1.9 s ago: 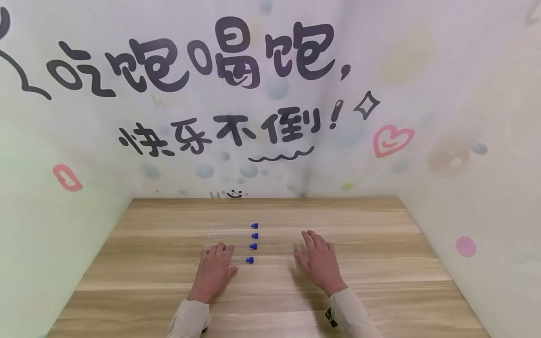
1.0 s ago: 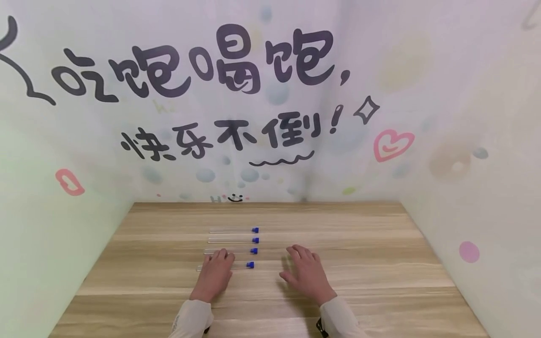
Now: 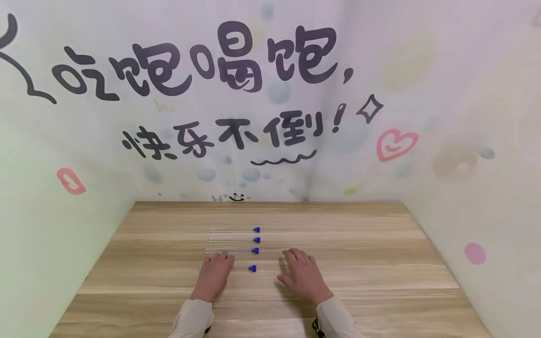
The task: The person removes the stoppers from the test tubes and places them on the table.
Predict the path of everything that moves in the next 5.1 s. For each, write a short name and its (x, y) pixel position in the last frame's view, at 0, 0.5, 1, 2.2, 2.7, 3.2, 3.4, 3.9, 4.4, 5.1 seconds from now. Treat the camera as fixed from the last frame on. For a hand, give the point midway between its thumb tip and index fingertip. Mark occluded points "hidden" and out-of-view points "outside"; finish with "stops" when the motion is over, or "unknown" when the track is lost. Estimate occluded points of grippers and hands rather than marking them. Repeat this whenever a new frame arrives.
clear test tube: (226, 269) (233, 270) (247, 268) (259, 265) (260, 271) (260, 273) (260, 272) (258, 274) (251, 269) (231, 276)
blue stopper: (253, 269) (262, 269) (277, 268) (289, 266) (290, 273) (291, 276) (290, 273) (289, 273) (297, 268) (327, 272)
left hand: (228, 266) (235, 268) (250, 267) (259, 267) (261, 272) (261, 274) (262, 274) (260, 275) (254, 274) (233, 276)
right hand: (280, 263) (280, 263) (280, 264) (285, 269) (287, 277) (287, 279) (287, 276) (285, 276) (293, 269) (324, 274)

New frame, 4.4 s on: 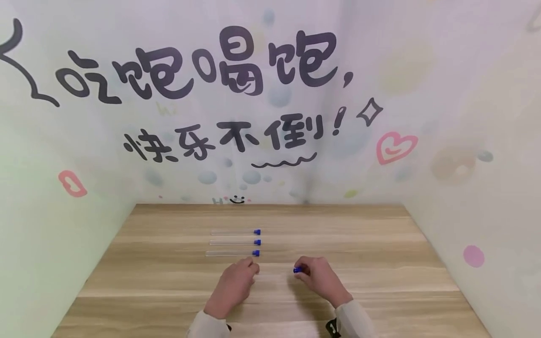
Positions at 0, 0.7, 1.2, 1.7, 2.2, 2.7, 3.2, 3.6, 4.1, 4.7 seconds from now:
clear test tube: (252, 271) (232, 279) (231, 286) stops
blue stopper: (298, 270) (327, 275) (333, 284) (333, 286) (334, 289) (333, 290) (333, 290) (333, 290) (333, 290) hidden
left hand: (255, 276) (233, 279) (231, 282) (230, 287) (233, 288) (236, 274) (232, 254) stops
right hand: (294, 272) (325, 277) (330, 286) (330, 290) (329, 291) (328, 276) (322, 259) (316, 253) (301, 249) (291, 249)

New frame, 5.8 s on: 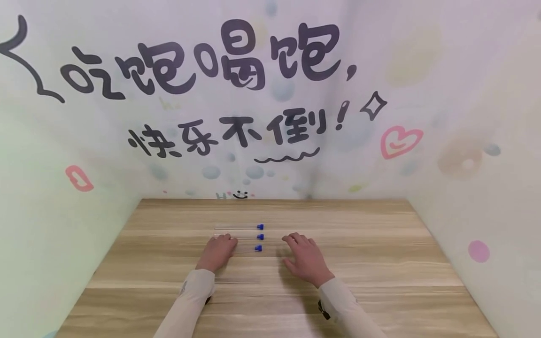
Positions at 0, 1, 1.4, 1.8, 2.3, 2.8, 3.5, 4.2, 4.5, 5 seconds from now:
clear test tube: (233, 248) (254, 250) (258, 253) (260, 256) (262, 260) (264, 257) (265, 256) (263, 253) (257, 250) (250, 249)
blue stopper: (259, 248) (281, 250) (286, 253) (289, 257) (290, 261) (293, 257) (294, 255) (300, 251) (305, 249) (316, 250)
left hand: (232, 250) (252, 251) (255, 254) (256, 255) (260, 255) (261, 255) (260, 254) (255, 250) (251, 247) (245, 249)
right hand: (282, 249) (282, 253) (282, 256) (286, 261) (288, 265) (291, 261) (291, 259) (295, 252) (301, 251) (312, 253)

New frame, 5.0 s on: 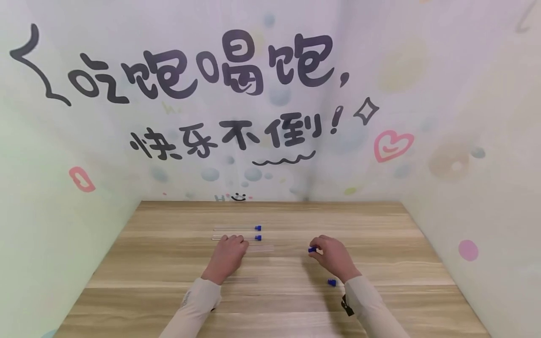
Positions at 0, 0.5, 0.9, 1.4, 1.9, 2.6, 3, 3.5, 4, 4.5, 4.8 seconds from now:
clear test tube: (248, 249) (239, 256) (236, 259) stops
blue stopper: (312, 250) (324, 258) (327, 262) (327, 263) (328, 265) (328, 269) stops
left hand: (243, 249) (237, 253) (234, 255) (234, 256) (233, 258) (234, 258) (233, 253) (234, 249) (241, 244) (244, 241) (244, 239)
right hand: (309, 253) (321, 260) (324, 263) (324, 266) (324, 268) (319, 258) (319, 248) (315, 245) (308, 243) (299, 242) (296, 242)

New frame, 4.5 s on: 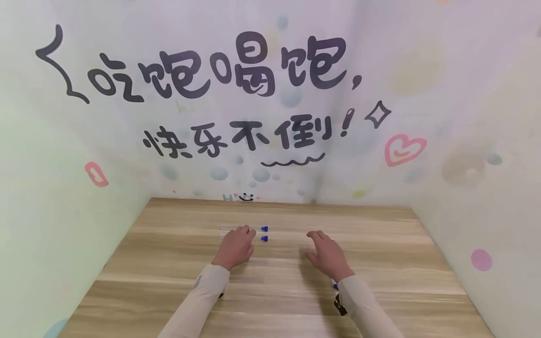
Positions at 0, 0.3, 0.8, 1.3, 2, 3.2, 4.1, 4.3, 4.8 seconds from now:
clear test tube: (240, 238) (240, 238) (240, 238) (240, 238) (240, 237) (244, 239) (263, 243) (265, 243) (266, 248)
blue stopper: (265, 238) (265, 238) (265, 238) (265, 238) (264, 239) (269, 241) (290, 244) (291, 245) (293, 249)
left hand: (250, 241) (250, 239) (248, 237) (247, 236) (245, 236) (249, 236) (266, 240) (268, 241) (266, 245)
right hand: (305, 244) (302, 244) (295, 244) (297, 245) (295, 246) (284, 248) (287, 248) (288, 248) (290, 253)

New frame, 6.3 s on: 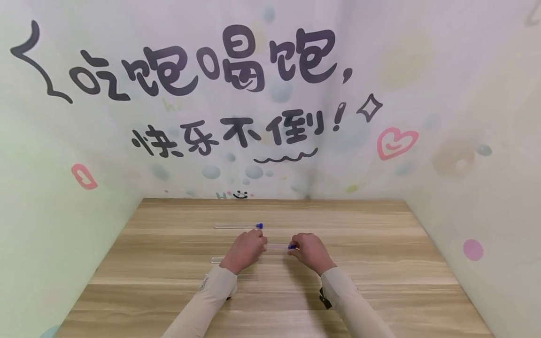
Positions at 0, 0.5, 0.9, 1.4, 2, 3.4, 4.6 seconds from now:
clear test tube: (264, 247) (263, 245) (259, 240) (250, 241) (242, 243) (238, 246) (238, 246)
blue stopper: (292, 247) (290, 245) (298, 237) (313, 239) (323, 247) hidden (322, 254)
left hand: (263, 247) (262, 244) (259, 241) (250, 241) (242, 243) (237, 243) (245, 227)
right hand: (289, 251) (287, 248) (294, 241) (309, 241) (319, 249) (318, 247) (293, 228)

